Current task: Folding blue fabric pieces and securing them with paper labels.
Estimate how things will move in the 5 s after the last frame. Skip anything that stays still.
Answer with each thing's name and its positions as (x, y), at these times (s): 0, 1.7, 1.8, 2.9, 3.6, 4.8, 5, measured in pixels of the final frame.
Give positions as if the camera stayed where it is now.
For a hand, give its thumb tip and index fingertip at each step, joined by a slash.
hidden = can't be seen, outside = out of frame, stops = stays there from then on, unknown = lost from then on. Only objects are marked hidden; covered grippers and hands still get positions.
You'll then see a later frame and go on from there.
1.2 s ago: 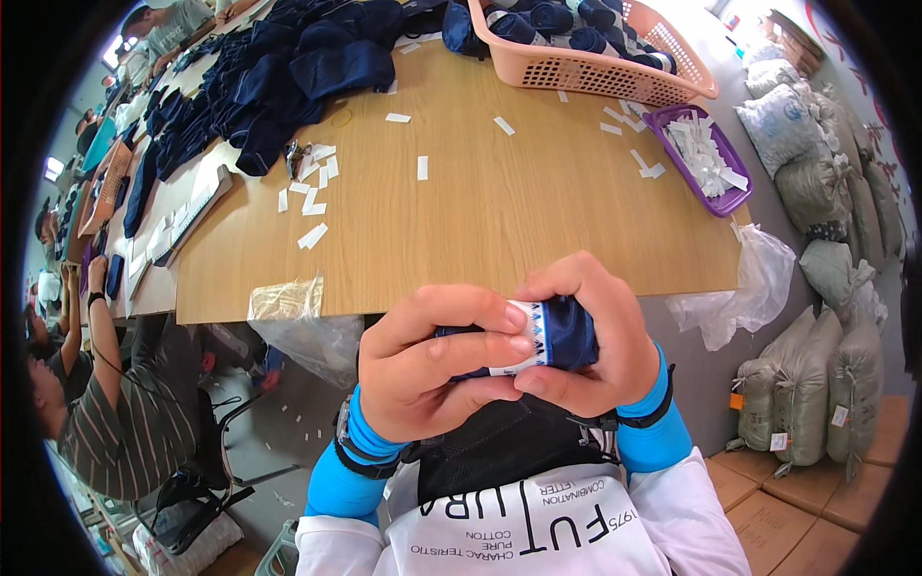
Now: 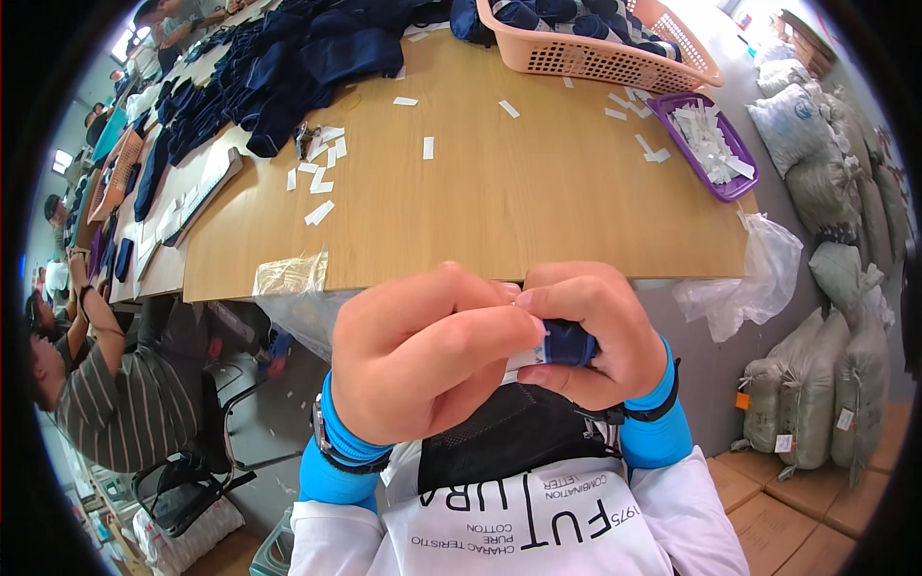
rolled navy bundle with paper label: (536, 346) (556, 236) (557, 226) (621, 193) hidden hidden hidden
navy fabric sock: hidden hidden hidden hidden hidden (438, 71) (551, 251)
left hand: (494, 322)/(524, 326) (531, 283)/(524, 294) (534, 274)/(530, 285) (321, 239)/(329, 196) (356, 256)/(355, 221) (431, 64)/(433, 52) (542, 232)/(542, 190)
right hand: (514, 380)/(526, 318) (575, 250)/(571, 207) (574, 235)/(565, 205) (644, 200)/(635, 176) (533, 244)/(530, 206) (575, 227)/(574, 182) (560, 234)/(577, 175)

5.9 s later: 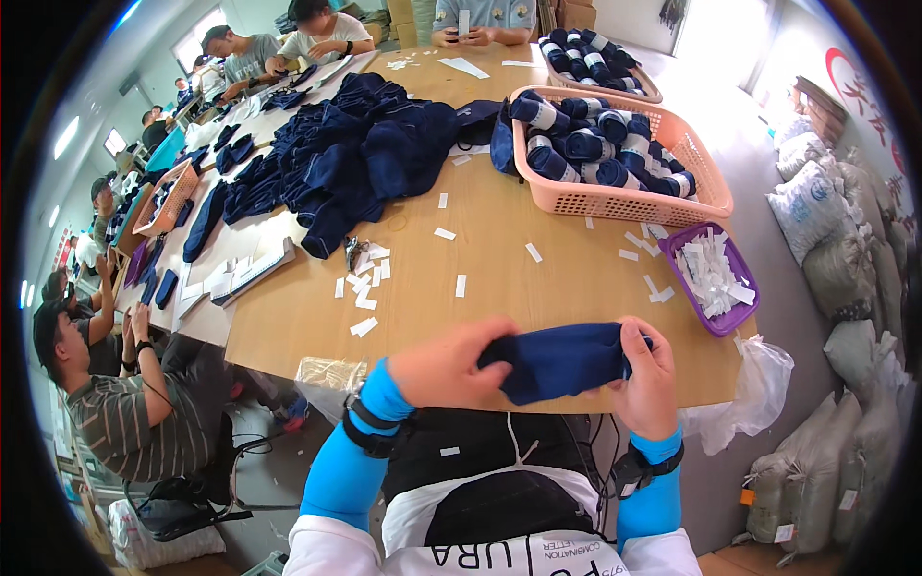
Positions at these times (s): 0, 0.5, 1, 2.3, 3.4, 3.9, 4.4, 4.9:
navy fabric sock: (562, 360) (493, 342) (501, 339) (507, 346) stops
navy fabric sock: hidden hidden hidden hidden (562, 273) (492, 512) (461, 521) (492, 423)
left hand: (500, 376)/(513, 343) (478, 276)/(486, 240) (486, 337)/(515, 295) (335, 219)/(322, 188) (511, 299)/(520, 293) (448, 475)/(476, 485) (393, 512)/(406, 513) (436, 343)/(436, 314)
right hand: (626, 321)/(606, 335) (576, 406)/(579, 386) (541, 416)/(531, 404) (677, 354)/(680, 343) (634, 373)/(626, 331) (530, 542)/(504, 508) (511, 550)/(492, 509) (546, 472)/(554, 441)

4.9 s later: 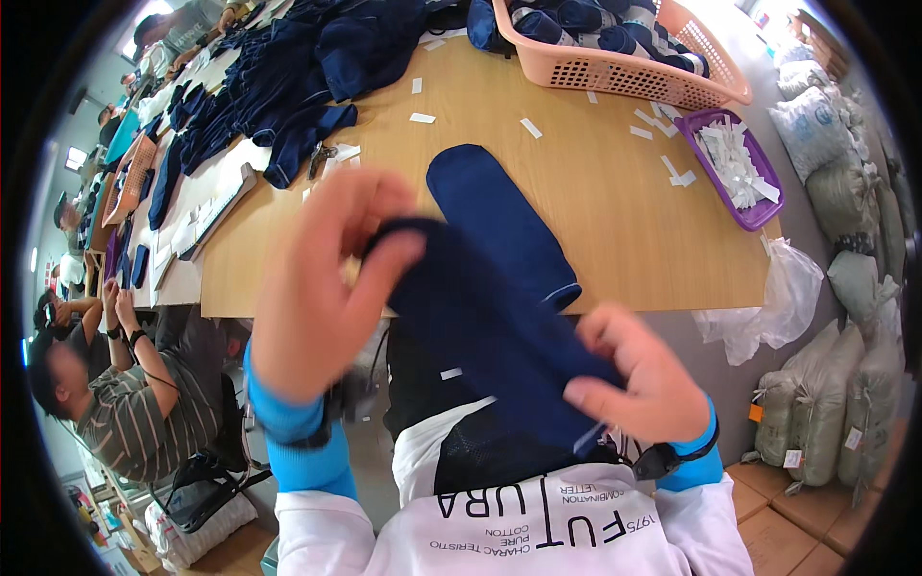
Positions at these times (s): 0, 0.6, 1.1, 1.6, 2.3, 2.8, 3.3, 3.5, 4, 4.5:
navy fabric sock: (503, 223) (503, 223) (503, 223) (503, 223) (503, 223) (503, 223) (503, 223) (503, 223) (505, 231) (488, 198)
navy fabric sock: (497, 334) (496, 234) (509, 240) (498, 242) (498, 242) (498, 242) (498, 242) (498, 242) (505, 228) (487, 195)
left hand: (416, 240)/(410, 204) (448, 156)/(444, 136) (473, 175)/(467, 148) (434, 380)/(408, 288) (177, 107)/(170, 73) (230, 121)/(220, 84) (349, 130)/(353, 74) (459, 208)/(460, 149) (480, 205)/(480, 154) (440, 136)/(426, 129)
right hand: (568, 389)/(574, 350) (553, 274)/(532, 244) (583, 303)/(580, 246) (546, 457)/(534, 416) (355, 389)/(362, 331) (391, 396)/(392, 355) (423, 411)/(411, 359) (548, 357)/(546, 301) (542, 330)/(534, 289) (581, 245)/(570, 208)

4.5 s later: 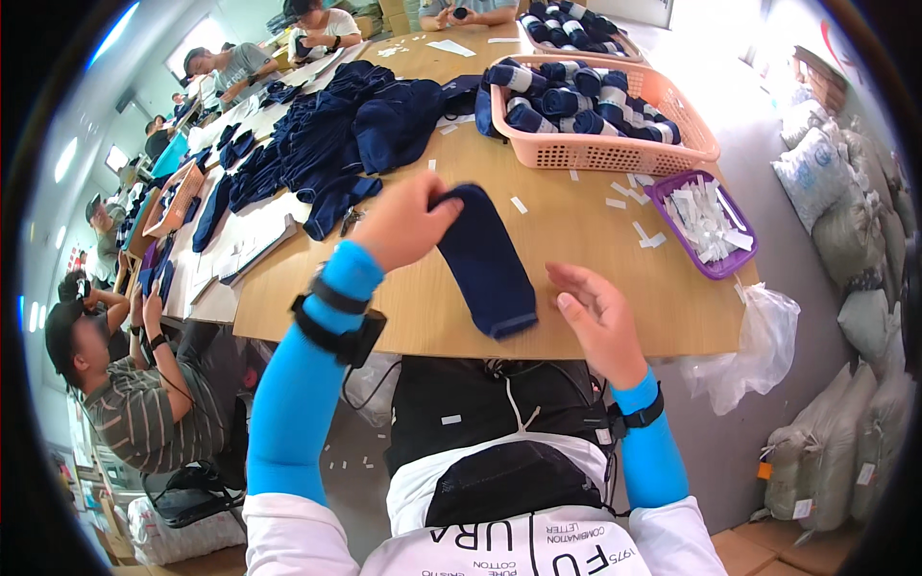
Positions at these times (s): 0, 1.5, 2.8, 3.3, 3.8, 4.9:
navy fabric sock: (486, 262) (477, 280) (475, 272) stops
navy fabric sock: (486, 259) (477, 277) (475, 269) stops
navy eye mask: hidden (483, 111) (483, 111) (483, 111) (482, 97) (437, 27)
left hand: (449, 209)/(439, 202) (531, 371)/(524, 295) (546, 375)/(545, 291) (527, 384)/(516, 296) (500, 139)/(468, 102) (410, 49)/(400, 53)
right hand: (559, 302)/(553, 271) (560, 365)/(500, 310) (773, 334)/(609, 323) (578, 337)/(578, 301) (585, 309)/(584, 277) (598, 311)/(585, 291)

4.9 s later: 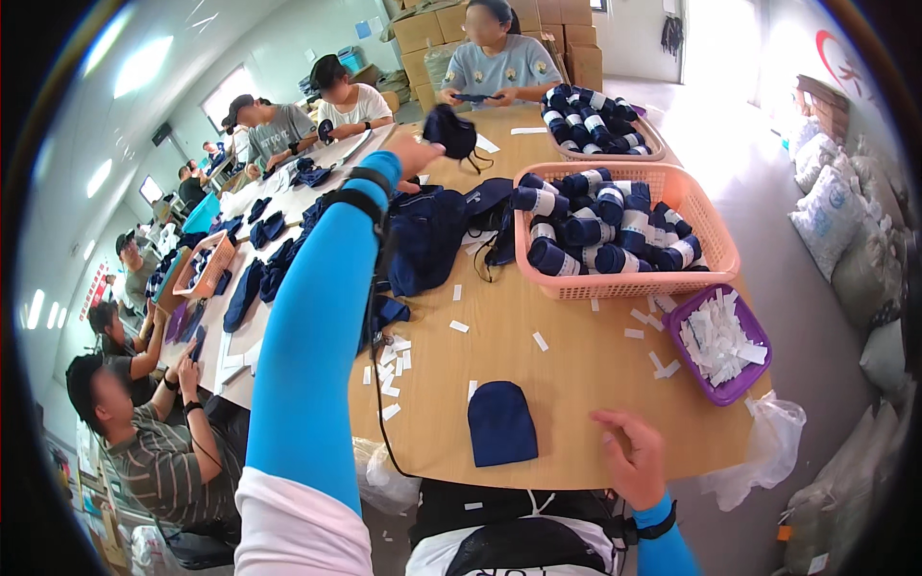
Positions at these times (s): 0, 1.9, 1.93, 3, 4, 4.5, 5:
navy fabric sock: (501, 425) (501, 425) (501, 425) (501, 425) (497, 420) (417, 424) (531, 413)
navy fabric sock: (501, 422) (501, 422) (501, 422) (501, 422) (497, 418) (418, 422) (532, 410)
navy eye mask: (449, 131) (399, 208) (399, 208) hidden hidden hidden hidden
navy eye mask with black lining: (503, 242) (519, 444) (520, 445) (536, 449) (563, 409) (532, 409) (526, 392)
left hand: (424, 157)/(414, 158) (492, 464)/(459, 428) (488, 463)/(457, 431) (466, 493)/(468, 485) (509, 480)/(512, 431) (409, 438)/(409, 419) (517, 448)/(537, 420)
right hand: (606, 439)/(594, 420) (514, 459)/(488, 434) (522, 451)/(493, 430) (557, 436)/(544, 424) (547, 394)/(554, 382) (555, 456)/(552, 425) (540, 467)/(541, 452)

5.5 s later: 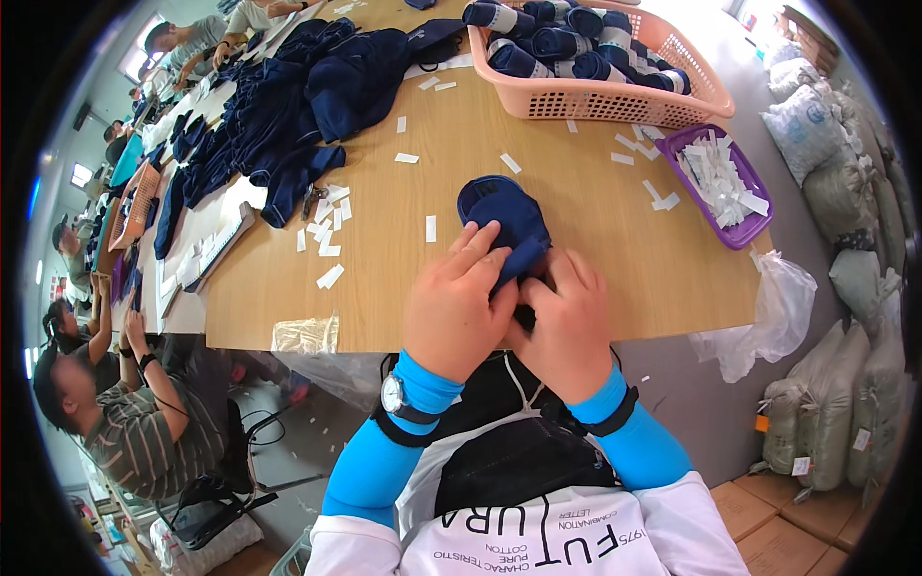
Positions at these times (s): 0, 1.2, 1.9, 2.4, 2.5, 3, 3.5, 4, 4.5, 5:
navy fabric sock: (510, 238) (514, 286) (505, 281) (510, 302) (511, 298) (503, 281) hidden hidden hidden hidden
navy fabric sock: (510, 235) (514, 283) (505, 278) (510, 300) (511, 295) (503, 280) hidden hidden hidden hidden
navy eye mask with black lining: (501, 230) (511, 280) (500, 274) (506, 296) (507, 293) (497, 283) (521, 276) (519, 278) (511, 298) (518, 302)
left hand: (503, 283)/(502, 250) (508, 345)/(534, 312) (499, 336)/(506, 314) (511, 351)/(505, 325) (515, 339)/(505, 318) (502, 330)/(507, 308) (517, 310)/(510, 278) (505, 308)/(506, 275) (498, 310)/(500, 284) (505, 306)/(502, 281)
right hand: (508, 315)/(522, 299) (546, 360)/(547, 341) (527, 289)/(545, 303) (530, 350)/(537, 323) (532, 343)/(539, 316) (522, 269)/(535, 278) (526, 244)/(537, 238) (509, 246)/(512, 243) (521, 279)/(516, 274) (516, 313)/(518, 280)

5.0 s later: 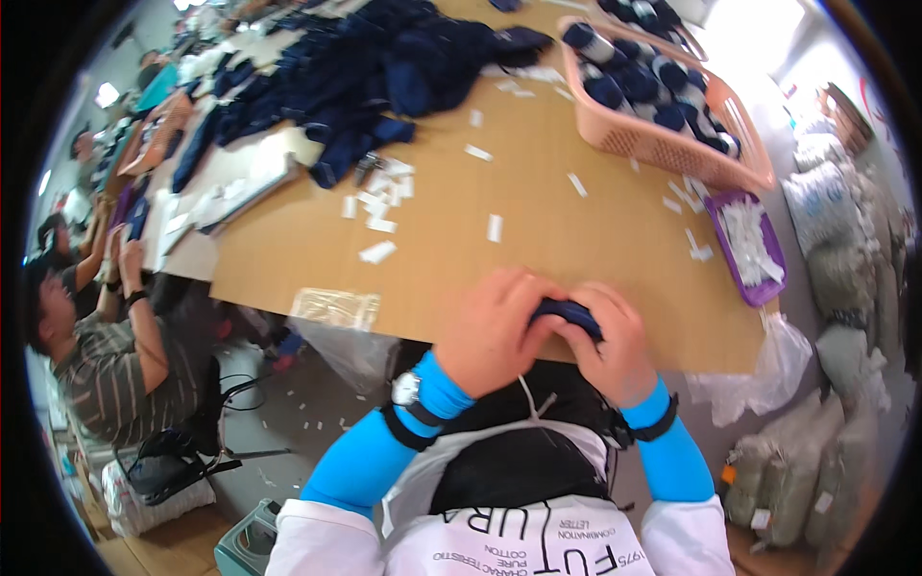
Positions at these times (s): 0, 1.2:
navy eye mask with black lining: (565, 315) (665, 291)
left hand: (551, 317)/(555, 293) (166, 264)/(163, 262)
right hand: (559, 325)/(568, 295) (703, 281)/(688, 282)

